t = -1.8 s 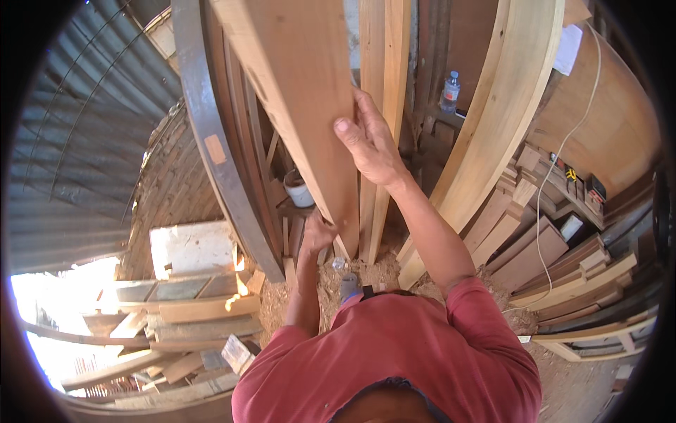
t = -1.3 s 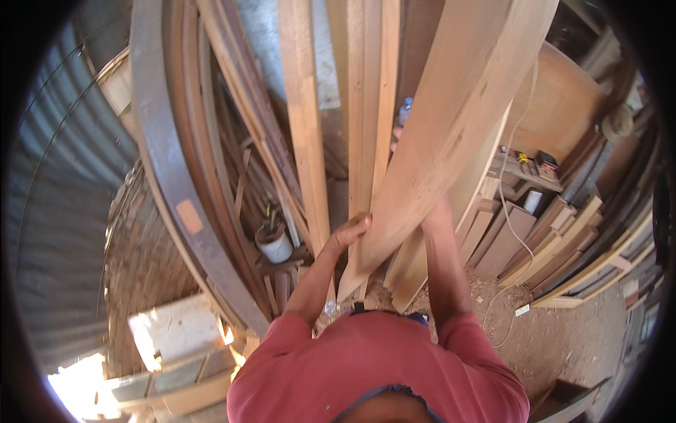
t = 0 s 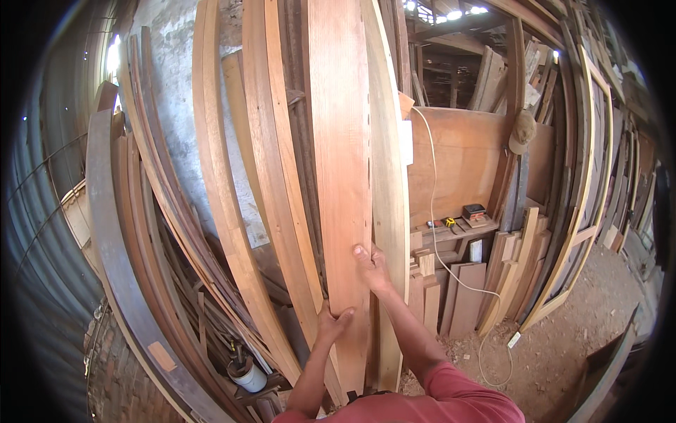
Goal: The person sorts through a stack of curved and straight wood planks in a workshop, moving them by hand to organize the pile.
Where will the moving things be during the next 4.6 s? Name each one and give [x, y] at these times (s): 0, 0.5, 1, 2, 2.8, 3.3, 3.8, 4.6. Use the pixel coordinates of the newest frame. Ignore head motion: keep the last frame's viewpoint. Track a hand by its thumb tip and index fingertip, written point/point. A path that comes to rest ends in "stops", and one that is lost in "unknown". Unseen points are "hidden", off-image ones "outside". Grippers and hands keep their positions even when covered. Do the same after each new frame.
reddish wood plank with dark edge marks: [343, 190] [351, 206] [348, 232] [355, 277] [348, 274] [362, 270] [373, 284] [332, 269]
left hand: [352, 308]/[340, 302] [356, 310]/[339, 305] [349, 330]/[338, 316] [350, 417]/[346, 411] [350, 364]/[331, 342] [352, 362]/[335, 344] [345, 370]/[346, 363] [303, 331]/[324, 329]
right hand: [355, 247]/[354, 245] [363, 251]/[359, 261] [362, 255]/[360, 263] [364, 249]/[362, 253] [365, 250]/[366, 260] [380, 278]/[379, 270] [402, 330]/[369, 292] [373, 295]/[348, 285]

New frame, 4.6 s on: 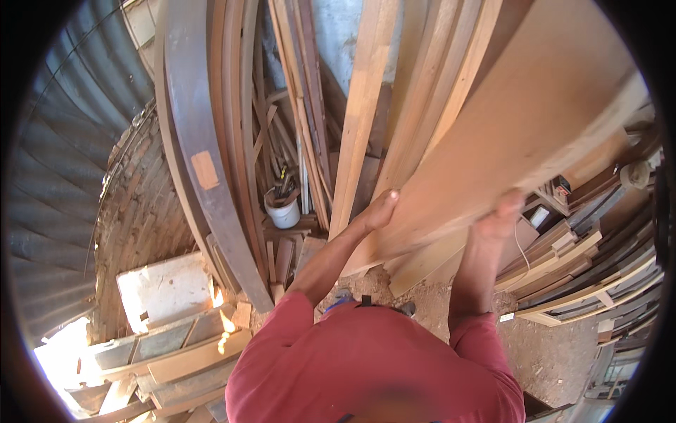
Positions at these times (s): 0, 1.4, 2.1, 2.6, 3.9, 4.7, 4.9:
reddish wood plank with dark edge marks: [496, 148] [410, 31] [484, 148] stops
wide light wood plank with a dark knot: [415, 106] [415, 106] [415, 106] [426, 36] [289, 116] [351, 178] [401, 172]
left hand: [394, 189]/[410, 197] [376, 142]/[336, 115] [374, 136]/[343, 108] [410, 84]/[396, 75] [309, 239]/[290, 206] [348, 233]/[327, 225] [371, 234]/[349, 236]
right hand: [517, 202]/[502, 175] [388, 68]/[398, 58] [432, 94]/[451, 81] [420, 94]/[454, 91] [427, 109]/[449, 94] [365, 225]/[326, 224] [390, 224]/[341, 217]

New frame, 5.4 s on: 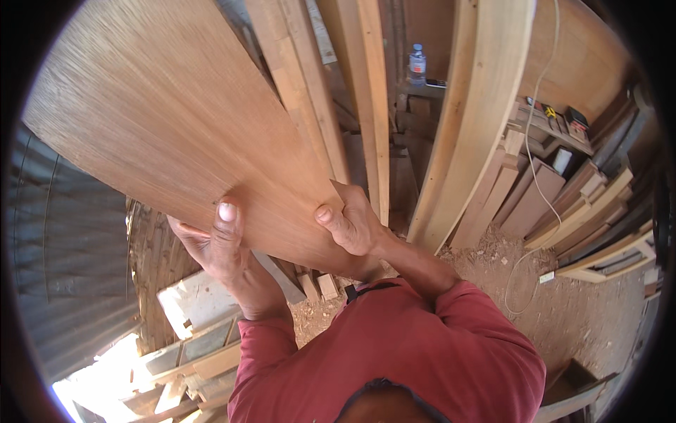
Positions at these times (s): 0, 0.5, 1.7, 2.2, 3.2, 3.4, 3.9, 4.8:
reddish wood plank with dark edge marks: [318, 90] [318, 90] [318, 90] [318, 90] [318, 90] [318, 90] [282, 52] [158, 99]
wide light wood plank with a dark knot: [206, 132] [292, 73] [241, 39] outside [370, 56] [346, 49] stops
left hand: [222, 205]/[178, 171] [308, 154]/[285, 120] [302, 133]/[299, 123] [374, 126]/[362, 115] [327, 411]/outside [287, 207]/[301, 139] [284, 241]/[284, 229] [271, 184]/[254, 155]
right hand: [320, 214]/[319, 212] [363, 192]/[377, 192] [341, 183]/[348, 177] [386, 159]/[388, 153] [393, 204]/[400, 194] [390, 232]/[394, 225] [295, 70]/[330, 50] [266, 147]/[306, 93]

